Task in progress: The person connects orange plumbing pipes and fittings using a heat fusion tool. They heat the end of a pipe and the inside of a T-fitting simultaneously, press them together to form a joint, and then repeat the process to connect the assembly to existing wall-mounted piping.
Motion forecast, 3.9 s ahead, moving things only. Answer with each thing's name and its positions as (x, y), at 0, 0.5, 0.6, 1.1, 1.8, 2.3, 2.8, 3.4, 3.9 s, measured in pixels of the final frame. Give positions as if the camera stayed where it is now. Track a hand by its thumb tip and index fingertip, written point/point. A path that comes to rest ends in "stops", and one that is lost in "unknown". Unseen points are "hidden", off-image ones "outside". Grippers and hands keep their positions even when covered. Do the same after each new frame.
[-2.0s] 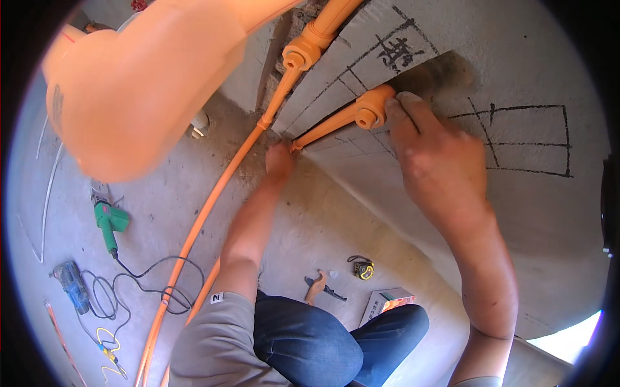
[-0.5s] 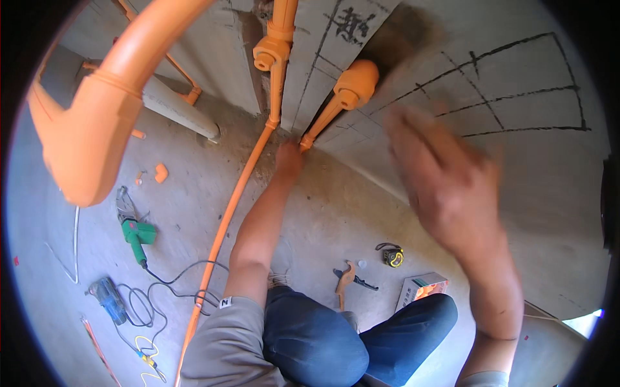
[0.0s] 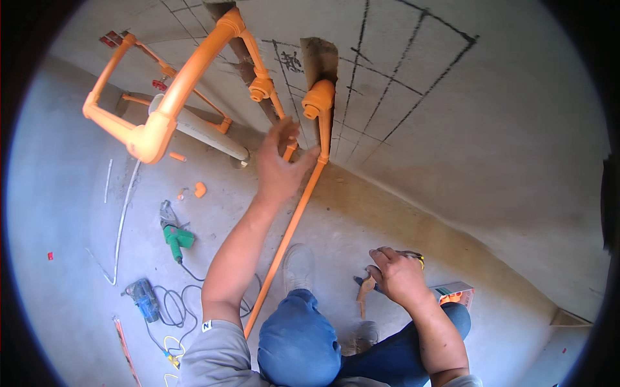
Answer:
orange pipe with capped elbow fitting: (320, 166) (322, 167) (321, 166) (291, 179) (292, 167) (299, 170) (325, 142) (318, 178) (318, 178)
left hand: (316, 143)/(293, 120) (333, 117)/(309, 110) (336, 116)/(311, 110) (343, 120)/(316, 107) (336, 127)/(325, 107) (341, 134)/(326, 112) (329, 139)/(319, 118) (317, 136)/(314, 123) (309, 195)/(299, 187)
right hand: (374, 267)/(376, 252) (375, 269)/(378, 255) (377, 260)/(379, 245) (368, 151)/(369, 126) (326, 124)/(339, 80) (335, 124)/(340, 82) (387, 259)/(391, 236) (387, 291)/(393, 269) (389, 292)/(395, 271)

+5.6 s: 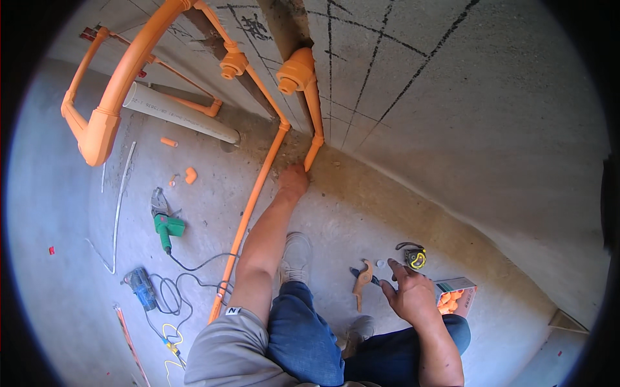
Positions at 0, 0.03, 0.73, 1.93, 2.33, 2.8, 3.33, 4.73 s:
left hand: (308, 170)/(299, 165) (308, 170)/(299, 165) (307, 169)/(298, 163) (259, 236)/(257, 232) (229, 225)/(227, 218) (212, 222)/(214, 222) (277, 206)/(272, 201) (302, 51)/(299, 35)
right hand: (384, 283)/(393, 260) (384, 283)/(393, 260) (383, 282)/(391, 259) (359, 272)/(358, 249) (372, 266)/(372, 245) (377, 272)/(383, 255) (323, 237)/(329, 218) (382, 280)/(386, 264)

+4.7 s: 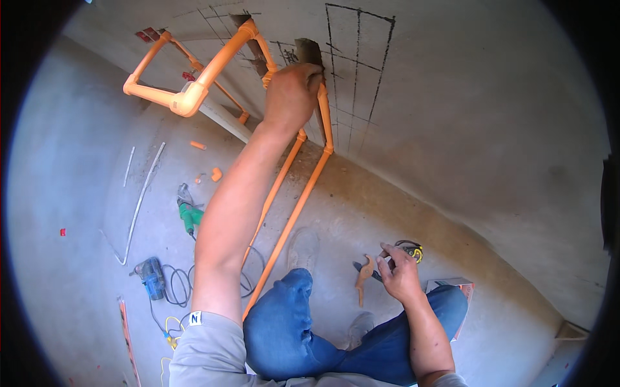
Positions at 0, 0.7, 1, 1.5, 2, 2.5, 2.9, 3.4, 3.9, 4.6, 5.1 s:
left hand: (320, 74)/(318, 64) (320, 76)/(317, 68) (321, 72)/(318, 65) (321, 76)/(320, 68) (320, 80)/(320, 72) (322, 85)/(320, 76) (322, 87)/(320, 78) (323, 87)/(321, 76) (303, 79)/(308, 70) (303, 79)/(307, 72) (307, 76)/(308, 72)

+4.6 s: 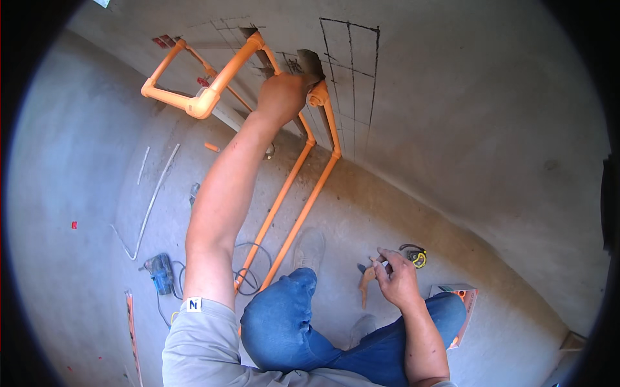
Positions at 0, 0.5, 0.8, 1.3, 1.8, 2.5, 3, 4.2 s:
left hand: (306, 85)/(311, 78) (310, 82)/(312, 78) (307, 83)/(310, 81) (304, 82)/(306, 81) (302, 82)/(305, 78) (306, 84)/(307, 85) (303, 83)/(303, 82) (309, 208)/(303, 197)
right hand: (376, 263)/(381, 248) (376, 258)/(381, 243) (377, 252)/(380, 238) (375, 244)/(378, 230) (371, 246)/(374, 232) (365, 238)/(367, 226) (370, 239)/(373, 227) (373, 285)/(377, 269)

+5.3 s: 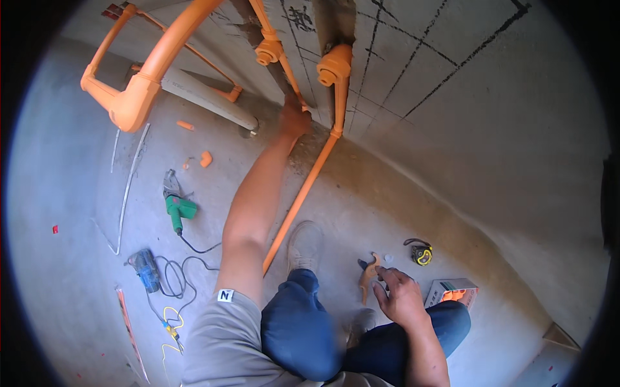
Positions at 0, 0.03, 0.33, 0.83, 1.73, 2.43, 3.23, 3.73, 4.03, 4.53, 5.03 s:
straight orange pipe: hidden hidden hidden (207, 341) (207, 341) (207, 341) (219, 315) (206, 334) (204, 344) (208, 330) (211, 332)
dark power cord of fusion tool: (211, 249) (211, 249) (211, 249) (211, 249) (211, 249) (225, 273) (208, 261) stops
left hand: (309, 110)/(303, 97) (308, 110)/(303, 96) (295, 142)/(293, 129) (291, 265)/(295, 265) (232, 306)/(226, 300) (233, 294)/(220, 281) (226, 312)/(212, 302) (219, 333)/(215, 328) (221, 333)/(215, 328) (213, 327)/(205, 325) (214, 330)/(210, 325)
right hand: (379, 284)/(383, 268) (378, 284)/(382, 268) (376, 285)/(379, 269) (363, 298)/(361, 280) (342, 288)/(342, 273) (240, 260)/(245, 255) (251, 284)/(248, 273) (251, 259)/(244, 254) (244, 260)/(245, 255) (232, 274)/(231, 268) (238, 272)/(239, 268)

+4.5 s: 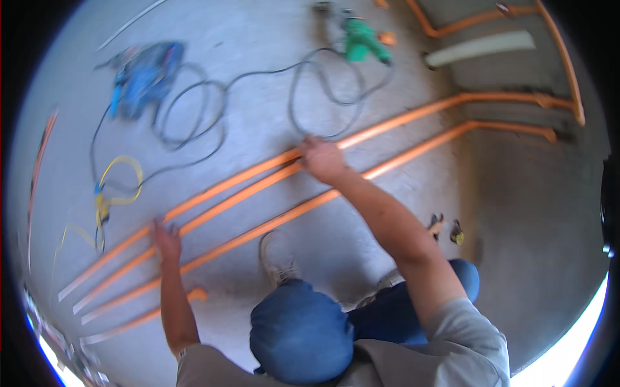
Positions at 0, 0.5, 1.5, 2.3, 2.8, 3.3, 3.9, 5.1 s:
orange pipe with capped elbow fitting: (315, 202) (315, 202) (315, 202) (315, 202) (315, 202) (315, 202) (315, 202) (273, 221)
long orange pipe assembly with bends: (279, 161) (279, 161) (279, 161) (284, 170) (296, 160) (312, 153) (306, 154) (249, 183)
straight orange pipe: (189, 226) (174, 231) (201, 342) hidden hidden hidden hidden (218, 351)
left hand: (174, 224)/(163, 217) (182, 229)/(176, 219) (249, 305)/(241, 304) (208, 216)/(199, 208) (207, 211)/(199, 205) (207, 212)/(203, 204) (206, 213)/(200, 204) (201, 259)/(189, 254)
right hand: (304, 156)/(304, 148) (324, 158)/(325, 154) (249, 269)/(248, 261) (306, 166)/(305, 159) (307, 160)/(306, 154) (323, 153)/(323, 149) (321, 156)/(322, 150) (327, 195)/(318, 188)

